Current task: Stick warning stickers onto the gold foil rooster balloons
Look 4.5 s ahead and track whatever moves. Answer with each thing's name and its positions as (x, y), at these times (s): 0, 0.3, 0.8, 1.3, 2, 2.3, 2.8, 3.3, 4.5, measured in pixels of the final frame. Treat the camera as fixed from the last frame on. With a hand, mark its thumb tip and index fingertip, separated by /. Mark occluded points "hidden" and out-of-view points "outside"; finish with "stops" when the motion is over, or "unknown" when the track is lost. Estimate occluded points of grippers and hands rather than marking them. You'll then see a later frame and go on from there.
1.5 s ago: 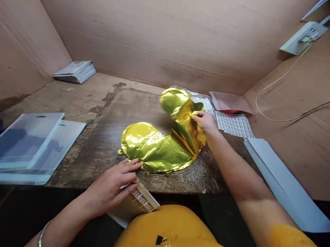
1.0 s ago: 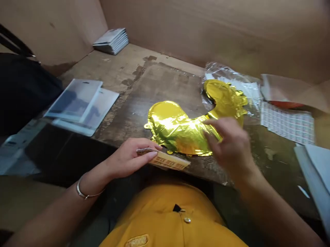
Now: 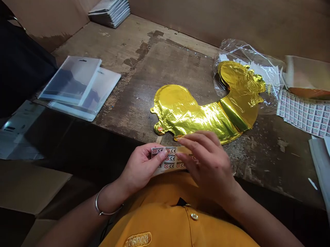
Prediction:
warning sticker sheet: (170, 159) (167, 161) (166, 161) (166, 160) (166, 160) (170, 159) (176, 161) (176, 164) (170, 166)
left hand: (170, 152)/(170, 157) (167, 149)/(170, 158) (166, 147)/(169, 158) (167, 148)/(172, 155) (165, 146)/(171, 155) (167, 149)/(170, 155) (171, 157)/(172, 159) (173, 158)/(175, 161) (177, 158)/(173, 161)
right hand: (181, 150)/(179, 141) (175, 152)/(171, 148) (176, 157)/(169, 154) (178, 155)/(170, 147) (177, 158)/(170, 150) (179, 149)/(177, 144) (183, 152)/(184, 156) (179, 158)/(183, 161) (182, 159)/(175, 157)

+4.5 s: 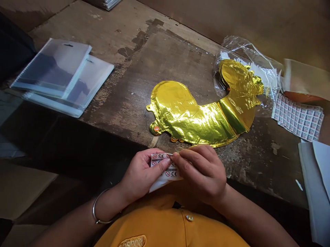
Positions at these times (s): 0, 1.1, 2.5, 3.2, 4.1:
warning sticker sheet: (166, 170) (173, 155) (171, 151) (167, 157) (168, 154)
gold foil balloon: (184, 117) (184, 117) (184, 117) (186, 110) (186, 108)
small warning sticker: (171, 156) (169, 119) (166, 123) hidden hidden
left hand: (174, 161)/(170, 164) (155, 143)/(160, 142) (154, 141)/(159, 140) (150, 143)/(155, 145) (150, 139)/(155, 141)
right hand: (179, 164)/(172, 161) (172, 117)/(172, 123) (181, 118)/(179, 114) (163, 129)/(162, 123) (163, 115)/(167, 123)

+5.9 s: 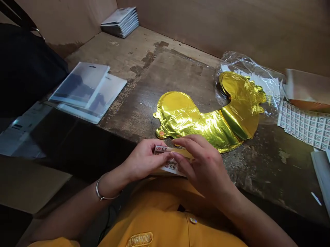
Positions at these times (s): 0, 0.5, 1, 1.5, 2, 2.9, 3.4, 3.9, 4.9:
warning sticker sheet: (169, 163) (172, 167) (167, 167) (171, 165) (171, 159) (171, 158) (172, 157) (170, 156) (177, 157)
gold foil balloon: (190, 123) (190, 123) (190, 123) (190, 123) (190, 123) (190, 123) (190, 123) (190, 123) (189, 115)
small warning sticker: (162, 149) (164, 150) (169, 150) (174, 126) (169, 127) (168, 129) (170, 128) (170, 128) hidden
left hand: (177, 156)/(169, 158) (173, 158)/(171, 162) (176, 160)/(172, 160) (162, 149)/(164, 150) (158, 146)/(161, 146) (158, 146)/(161, 147) (158, 146)/(161, 146) (158, 146)/(161, 147) (167, 144)/(168, 146)
right hand: (175, 152)/(173, 145) (171, 147)/(170, 151) (175, 152)/(174, 155) (178, 126)/(178, 129) (173, 127)/(174, 132) (169, 129)/(174, 133) (179, 125)/(177, 123) (177, 141)/(174, 133) (175, 132)/(178, 130)

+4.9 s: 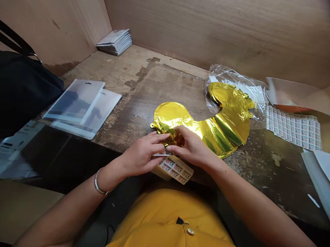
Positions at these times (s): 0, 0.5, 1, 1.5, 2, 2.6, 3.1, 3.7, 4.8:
warning sticker sheet: (173, 169) (174, 168) (173, 169) (171, 174) (173, 174) (173, 171) (176, 170) (185, 183) (177, 188)
gold foil balloon: (181, 126) (181, 126) (180, 127) (178, 133) (180, 124) (230, 110) stops
left hand: (163, 156)/(164, 157) (161, 156)/(162, 157) (164, 154)/(160, 154) (161, 158)/(159, 160) (164, 157)/(163, 160) (163, 155)/(161, 159) (164, 161)/(156, 164) (174, 191)/(176, 183) (161, 186)/(157, 176)
right hand: (169, 143)/(172, 140) (167, 133)/(179, 140) (169, 126)/(175, 140) (179, 118)/(188, 128) (178, 149)/(175, 137) (252, 100)/(256, 99) (221, 168)/(215, 163) (205, 184)/(206, 160) (204, 190)/(201, 179)

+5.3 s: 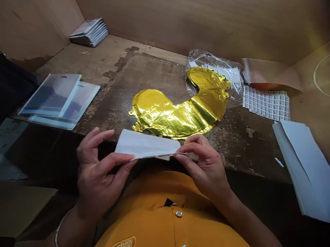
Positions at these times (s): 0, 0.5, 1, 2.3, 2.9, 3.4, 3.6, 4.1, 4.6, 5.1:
warning sticker sheet: (148, 148) (151, 159) (152, 156) (142, 162) (141, 161) (141, 161) (142, 161) (142, 161) (139, 165) (135, 168)
left hand: (134, 157)/(132, 159) (135, 154)/(131, 156) (136, 151)/(131, 151) (150, 150)/(149, 153) (150, 149)/(148, 154) (150, 148)/(149, 153) (151, 148)/(149, 153) (151, 148)/(150, 153) (153, 151)/(153, 155) (154, 153)/(149, 160)
right hand: (178, 154)/(178, 156) (176, 153)/(176, 155) (174, 148)/(174, 155) (166, 142)/(163, 140) (164, 146)/(160, 145) (165, 143)/(161, 139) (165, 148)/(160, 145) (166, 147)/(158, 143) (153, 146)/(153, 149) (155, 151)/(153, 151)

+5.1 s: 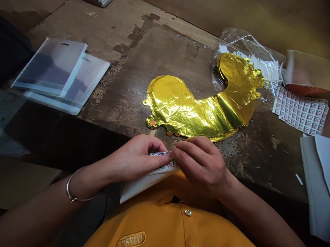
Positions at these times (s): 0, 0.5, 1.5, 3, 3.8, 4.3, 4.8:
warning sticker sheet: (152, 174) (151, 171) (152, 171) (165, 148) stops
small warning sticker: hidden hidden (172, 149) (168, 114) (161, 114) (159, 116) (159, 117)
left hand: (175, 159)/(166, 164) (171, 156)/(164, 160) (170, 158)/(164, 161) (155, 141)/(153, 144) (154, 140)/(155, 143) stops
right hand: (176, 157)/(173, 156) (179, 149)/(178, 149) (177, 154)/(173, 152) (171, 113)/(171, 117) (165, 113)/(166, 117) (163, 114)/(163, 118) (160, 115)/(163, 119)

